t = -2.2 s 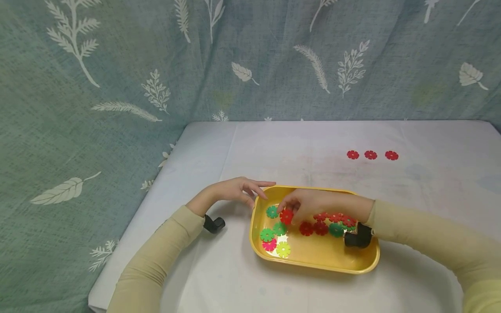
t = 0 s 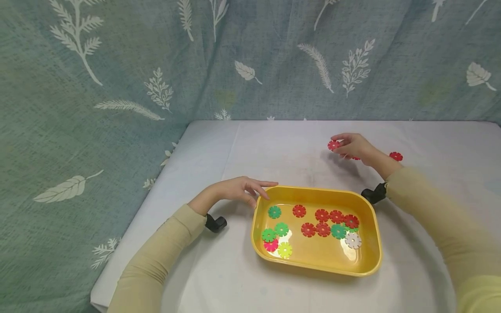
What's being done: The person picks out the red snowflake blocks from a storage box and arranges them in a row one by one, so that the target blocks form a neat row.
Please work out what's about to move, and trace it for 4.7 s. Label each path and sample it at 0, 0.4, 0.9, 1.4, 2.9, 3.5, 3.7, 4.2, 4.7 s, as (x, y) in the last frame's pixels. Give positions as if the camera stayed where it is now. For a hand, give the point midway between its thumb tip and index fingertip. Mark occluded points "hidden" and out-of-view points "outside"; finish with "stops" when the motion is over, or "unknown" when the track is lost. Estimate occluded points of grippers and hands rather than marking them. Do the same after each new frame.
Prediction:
red snowflake block: (334, 145) (338, 154) stops
right hand: (322, 145) (327, 153) (329, 154) (334, 140) (311, 166) (286, 199) (285, 204) (287, 216) (281, 222)

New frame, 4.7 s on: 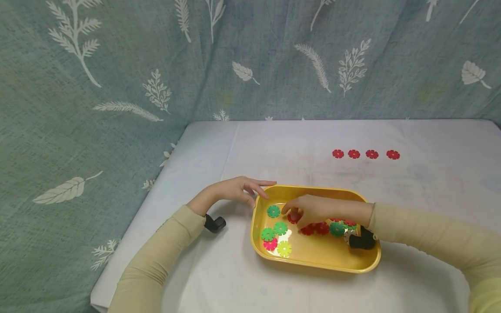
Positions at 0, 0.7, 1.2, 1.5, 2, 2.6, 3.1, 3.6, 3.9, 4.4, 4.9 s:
red snowflake block: (295, 216) (293, 227) (291, 235) (291, 237) (289, 232) (290, 208) (302, 178) (313, 147) (319, 142) (323, 144) (322, 147)
right hand: (280, 221) (282, 230) (281, 239) (280, 240) (278, 232) (278, 208) (293, 178) (306, 146) (310, 140) (313, 141) (313, 145)

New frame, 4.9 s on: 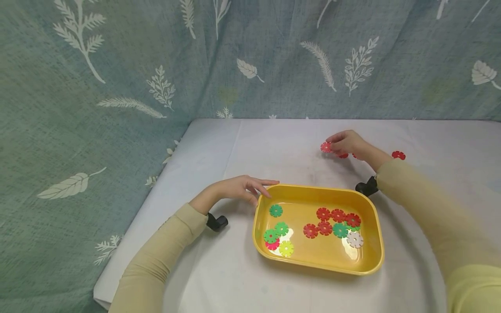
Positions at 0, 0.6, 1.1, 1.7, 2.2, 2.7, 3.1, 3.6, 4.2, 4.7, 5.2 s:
red snowflake block: (311, 230) (311, 230) (311, 230) (311, 230) (311, 230) (311, 230) (311, 230) (310, 231) (301, 228) (301, 228) (297, 227)
right hand: (317, 144) (317, 150) (320, 145) (320, 133) (311, 154) (298, 191) (290, 212) (297, 233) (289, 233) stops

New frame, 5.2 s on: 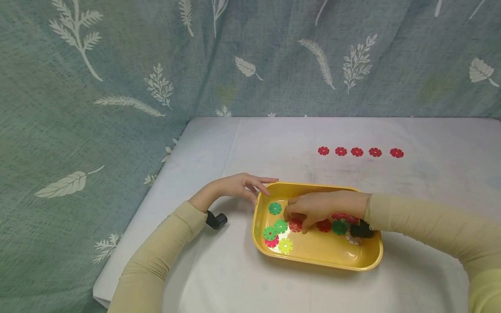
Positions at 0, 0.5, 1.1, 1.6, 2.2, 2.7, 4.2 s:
red snowflake block: (296, 224) (297, 223) (289, 204) (292, 173) (303, 129) (308, 129) (311, 150)
right hand: (285, 228) (287, 230) (276, 209) (279, 177) (287, 131) (295, 132) (299, 151)

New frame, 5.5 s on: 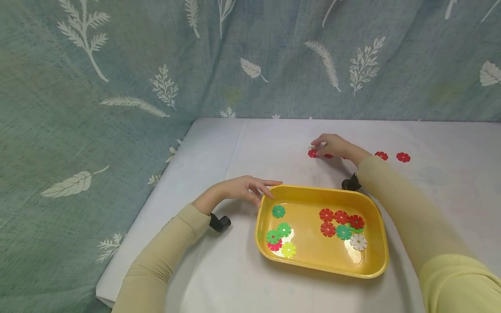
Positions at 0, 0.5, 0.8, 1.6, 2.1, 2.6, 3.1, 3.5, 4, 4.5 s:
left hand: (259, 203) (258, 202) (258, 198) (281, 204) (307, 199) (326, 217) (323, 229) (318, 229) stops
right hand: (304, 149) (327, 139) (350, 170) (363, 235) (364, 240) (365, 236) (362, 239) (363, 235) stops

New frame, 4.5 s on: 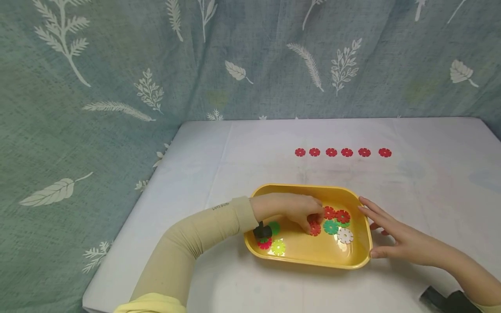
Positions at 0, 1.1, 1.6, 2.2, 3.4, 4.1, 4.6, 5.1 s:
red snowflake block: (315, 230) (320, 232) (318, 210) (301, 157) (279, 143) (280, 151) (283, 153) (284, 152)
left hand: (305, 228) (311, 233) (310, 212) (293, 158) (271, 141) (270, 150) (271, 151) (274, 152)

